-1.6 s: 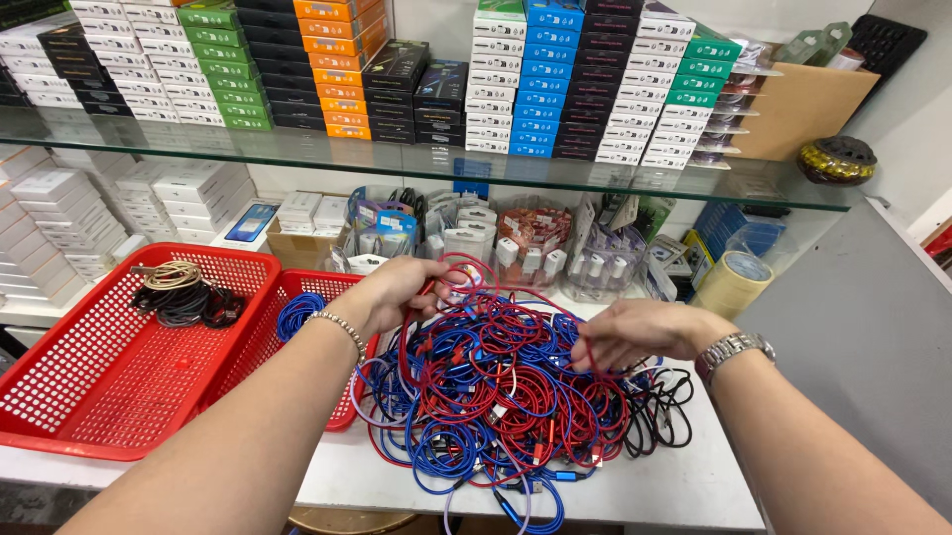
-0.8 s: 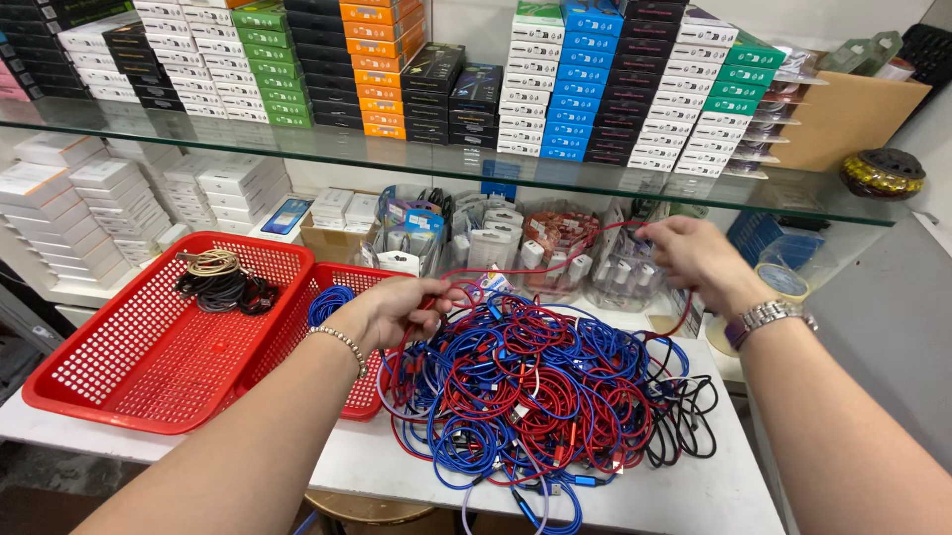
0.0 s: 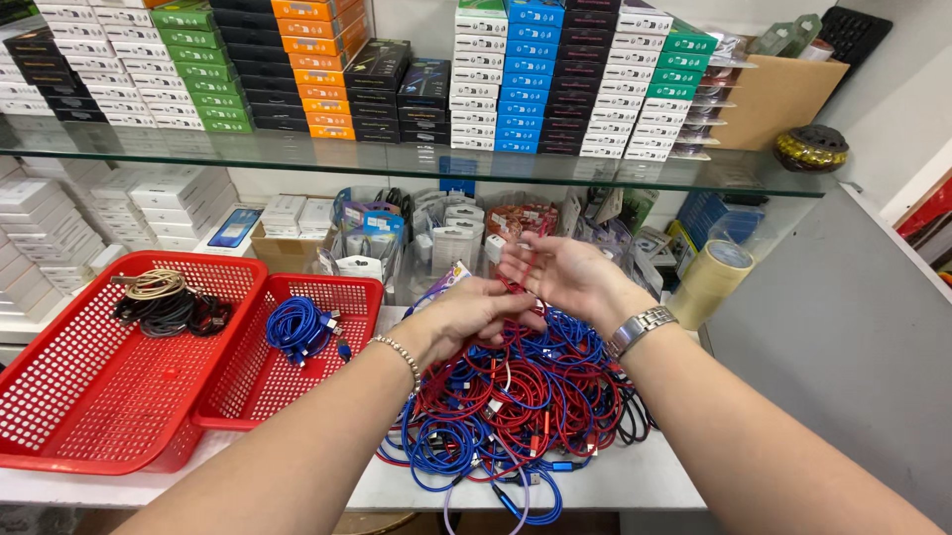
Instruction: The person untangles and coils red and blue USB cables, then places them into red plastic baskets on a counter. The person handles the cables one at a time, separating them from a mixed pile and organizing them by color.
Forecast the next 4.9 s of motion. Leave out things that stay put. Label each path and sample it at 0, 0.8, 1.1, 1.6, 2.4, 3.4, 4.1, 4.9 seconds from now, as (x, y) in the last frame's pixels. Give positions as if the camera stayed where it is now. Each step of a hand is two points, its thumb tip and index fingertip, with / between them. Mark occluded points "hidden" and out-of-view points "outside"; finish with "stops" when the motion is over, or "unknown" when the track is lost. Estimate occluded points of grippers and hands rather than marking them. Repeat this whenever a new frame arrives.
red USB cable: (513, 297) (504, 309) (486, 270) (430, 242) (461, 234) (467, 239) (439, 220) (483, 241)
left hand: (520, 296)/(526, 302) (505, 292)/(506, 323) (467, 264)/(469, 283) (385, 219)/(402, 219) (341, 249)/(345, 249) (433, 206)/(453, 211) (384, 184)/(404, 177) (445, 230)/(460, 233)
right hand: (539, 236)/(525, 241) (548, 296)/(524, 262) (533, 255)/(520, 266) (526, 290)/(523, 310) (624, 222)/(605, 239) (569, 414)/(579, 399) (509, 306)/(510, 299) (602, 202)/(595, 214)

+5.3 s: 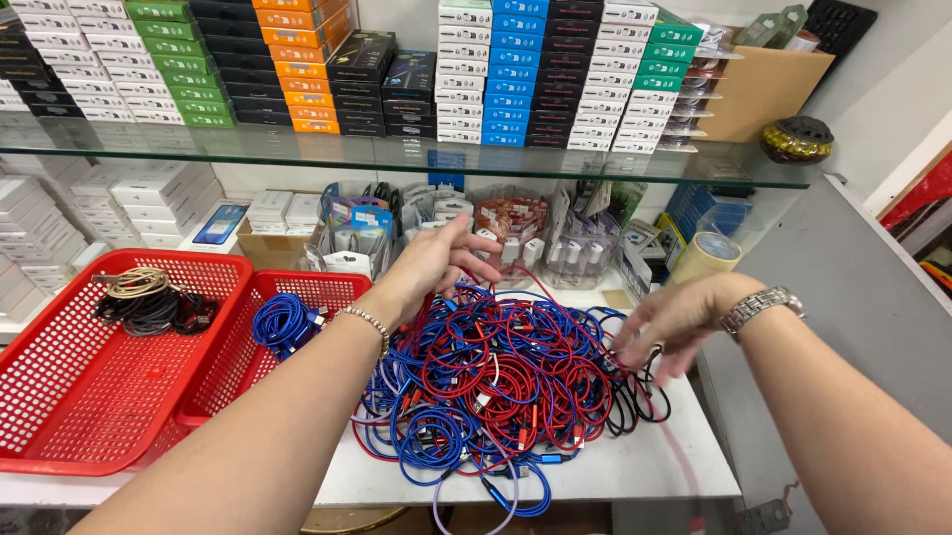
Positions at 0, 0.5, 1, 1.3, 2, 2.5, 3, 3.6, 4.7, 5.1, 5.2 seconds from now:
red USB cable: (513, 272) (465, 251) (463, 247) (470, 232) (389, 245) (463, 244) (456, 271) (460, 278) (470, 297) (470, 274) (489, 274)
left hand: (463, 216)/(494, 251) (430, 214)/(441, 252) (424, 210)/(454, 224) (423, 222)/(447, 237) (403, 190)/(423, 199) (449, 186)/(471, 200) (456, 222)/(476, 247) (458, 236)/(474, 271) (473, 260)/(473, 287) (467, 240)/(472, 256) (472, 256)/(475, 267)
right hand: (621, 347)/(620, 346) (515, 240)/(509, 258) (477, 302)/(465, 329) (516, 239)/(495, 261) (411, 360)/(405, 393) (494, 268)/(490, 281) (499, 250)/(481, 265) (510, 251)/(495, 261) (482, 297)/(475, 307) (500, 256)/(481, 268) (501, 253)/(488, 269)

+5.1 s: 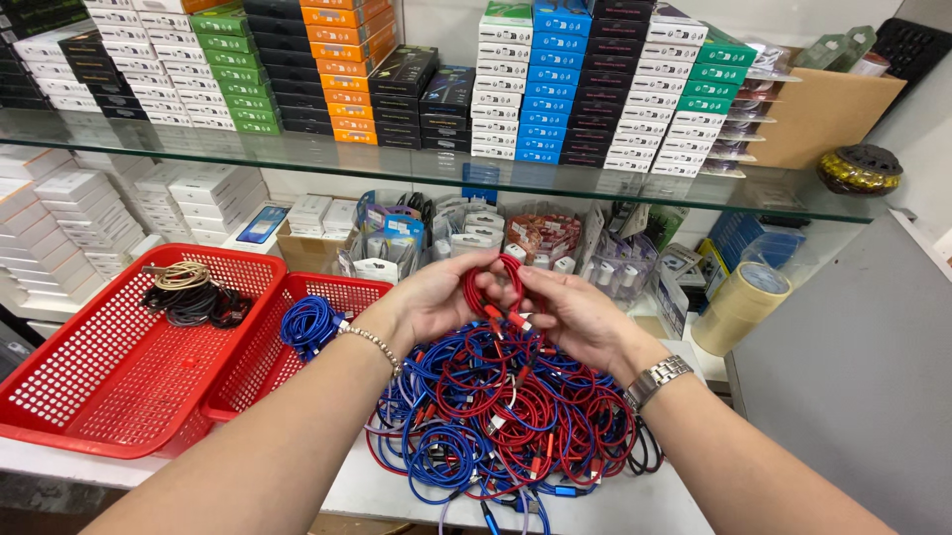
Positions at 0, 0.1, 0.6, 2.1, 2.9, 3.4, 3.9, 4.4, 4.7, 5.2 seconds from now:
red USB cable: (494, 288) (513, 290) (505, 259) (338, 303) (161, 327) (168, 336) (175, 344) stops
red USB cable: hidden hidden hidden hidden hidden hidden hidden hidden (520, 345) (566, 268)
left hand: (494, 253)/(498, 270) (498, 270)/(500, 281) (495, 247)/(495, 257) (312, 297)/(308, 299) (162, 342)/(173, 341) (161, 315)/(163, 312) (270, 279)/(276, 274) (454, 293)/(458, 295) (491, 328)/(492, 336) (481, 350)/(482, 325)
right hand: (527, 272)/(506, 282) (528, 268)/(513, 284) (529, 303)/(523, 294) (357, 306)/(344, 297) (191, 329)/(199, 319) (174, 313)/(186, 308) (279, 275)/(282, 268) (500, 316)/(509, 308) (532, 369)/(556, 333) (617, 235)/(616, 225)

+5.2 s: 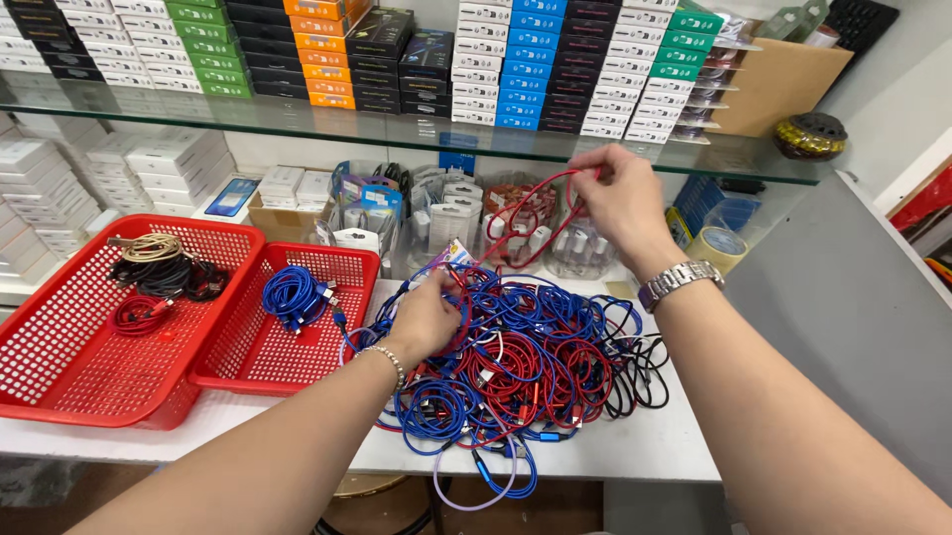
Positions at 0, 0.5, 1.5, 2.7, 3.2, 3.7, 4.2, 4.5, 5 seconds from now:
red USB cable: (528, 223) (517, 226) (459, 211) (489, 238) (456, 222) (484, 248) (427, 262) (447, 234) (432, 234)
left hand: (450, 304)/(452, 281) (446, 201)/(466, 220) (434, 161)/(450, 161) (483, 204)/(499, 218) (337, 187)/(351, 194) (482, 216)/(494, 235) (421, 195)/(432, 224) (373, 190)/(381, 221) (427, 199)/(423, 232)
right hand: (574, 189)/(573, 180) (588, 219)/(577, 212) (556, 294)/(542, 297) (510, 236)/(492, 261) (615, 251)/(618, 274) (530, 262)/(512, 266) (478, 263)/(466, 264) (538, 247)/(525, 272) (497, 256)/(489, 239)

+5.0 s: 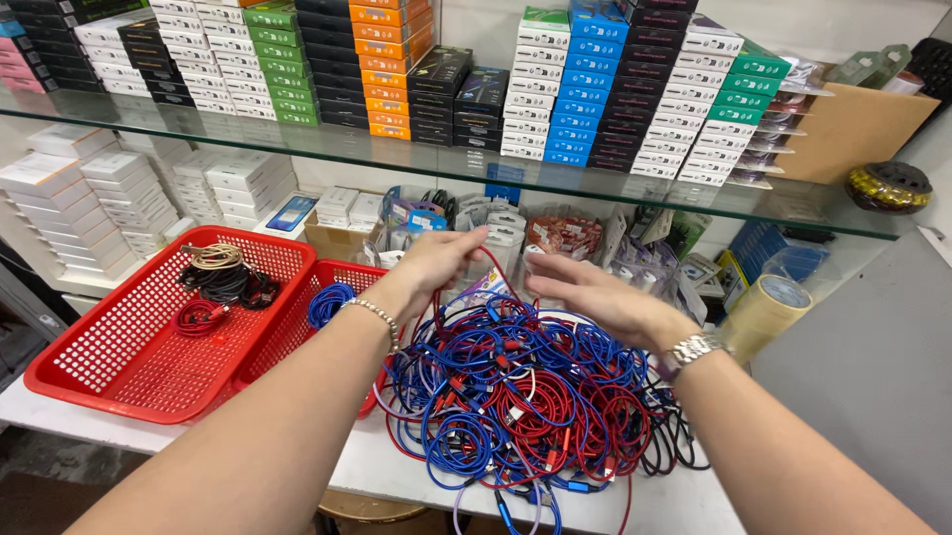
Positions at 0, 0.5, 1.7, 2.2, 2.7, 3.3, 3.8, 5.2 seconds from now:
red USB cable: (483, 265) (504, 233) (514, 262) (499, 272) (502, 238) (543, 249) (536, 303) (528, 259)
left hand: (481, 230)/(475, 261) (462, 188)/(479, 197) (513, 242)/(531, 284) (499, 257)/(503, 280) (502, 194)/(520, 203) (523, 202)/(538, 217) (549, 281)/(538, 316) (527, 222)/(545, 232)
right hand: (546, 292)/(539, 274) (545, 274)/(536, 284) (567, 221)/(554, 234) (534, 271)/(515, 289) (511, 295)/(489, 306) (549, 288)/(532, 293) (585, 290)/(569, 305) (555, 338)/(560, 336)

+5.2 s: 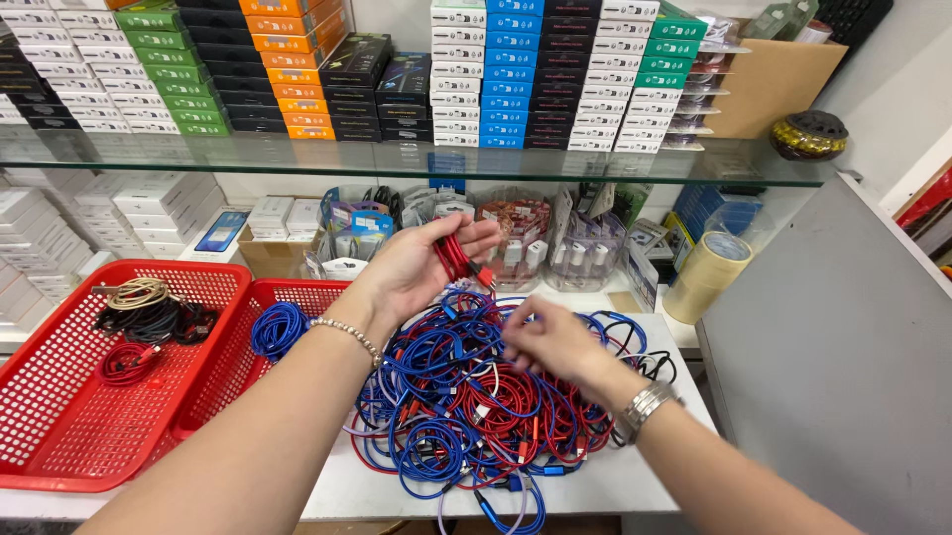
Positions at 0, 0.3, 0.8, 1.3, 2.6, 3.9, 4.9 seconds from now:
red USB cable: (457, 259) (438, 257) (458, 296) (451, 284) (138, 342) (125, 360) (125, 360)
left hand: (457, 216)/(478, 224) (454, 242)/(464, 257) (470, 250)/(476, 269) (437, 259)/(437, 281) (101, 355)/(104, 356) (254, 294)/(261, 285) (521, 324)/(517, 313)
right hand: (505, 329)/(509, 326) (464, 290)/(456, 286) (477, 273)/(461, 278) (474, 272)/(455, 269) (170, 335)/(180, 327) (269, 293)/(273, 288) (534, 341)/(533, 329)

